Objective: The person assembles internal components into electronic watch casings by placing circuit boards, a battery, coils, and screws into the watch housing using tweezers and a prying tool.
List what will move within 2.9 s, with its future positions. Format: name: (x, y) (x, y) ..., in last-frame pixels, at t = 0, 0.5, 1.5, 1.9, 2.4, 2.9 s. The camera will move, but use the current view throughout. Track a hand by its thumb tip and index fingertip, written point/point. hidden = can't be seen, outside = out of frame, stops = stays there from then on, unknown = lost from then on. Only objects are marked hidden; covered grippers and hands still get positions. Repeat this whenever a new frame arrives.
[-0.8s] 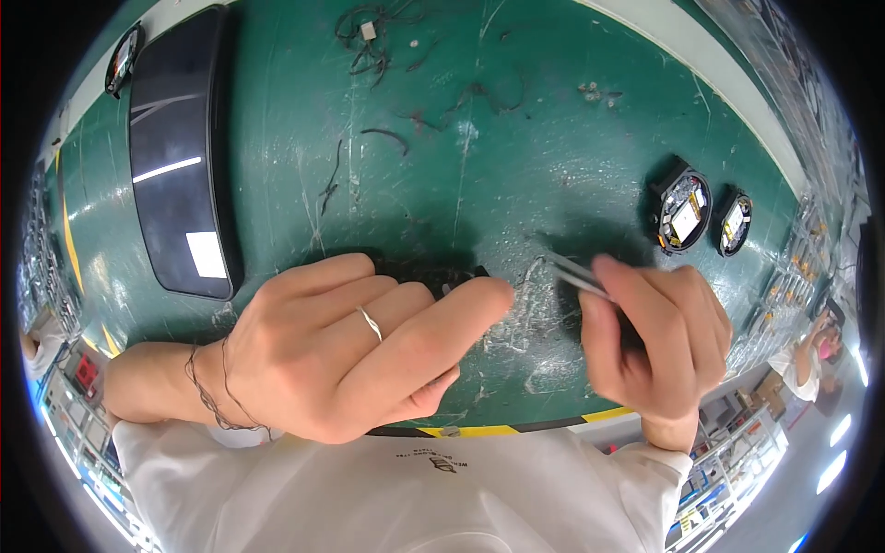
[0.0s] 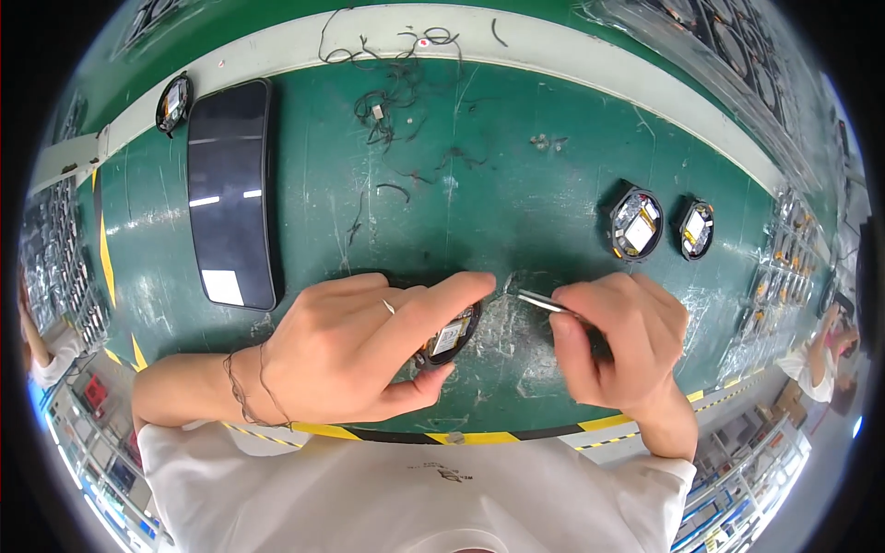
open black watch casing: (445, 333) (454, 346) (445, 350) (439, 341) (422, 323) (422, 326)
metal tweezers: (560, 307) (535, 352) (526, 329) (525, 314) (516, 313) (520, 307)
left hand: (433, 362)/(472, 289) (435, 371)/(485, 300) (416, 379)/(473, 307) (391, 370)/(458, 306) (393, 361)/(454, 302) (397, 357)/(454, 299)
right hand: (559, 310)/(567, 297) (500, 329)/(511, 308) (563, 343)/(545, 313) (548, 316)/(530, 287) stops

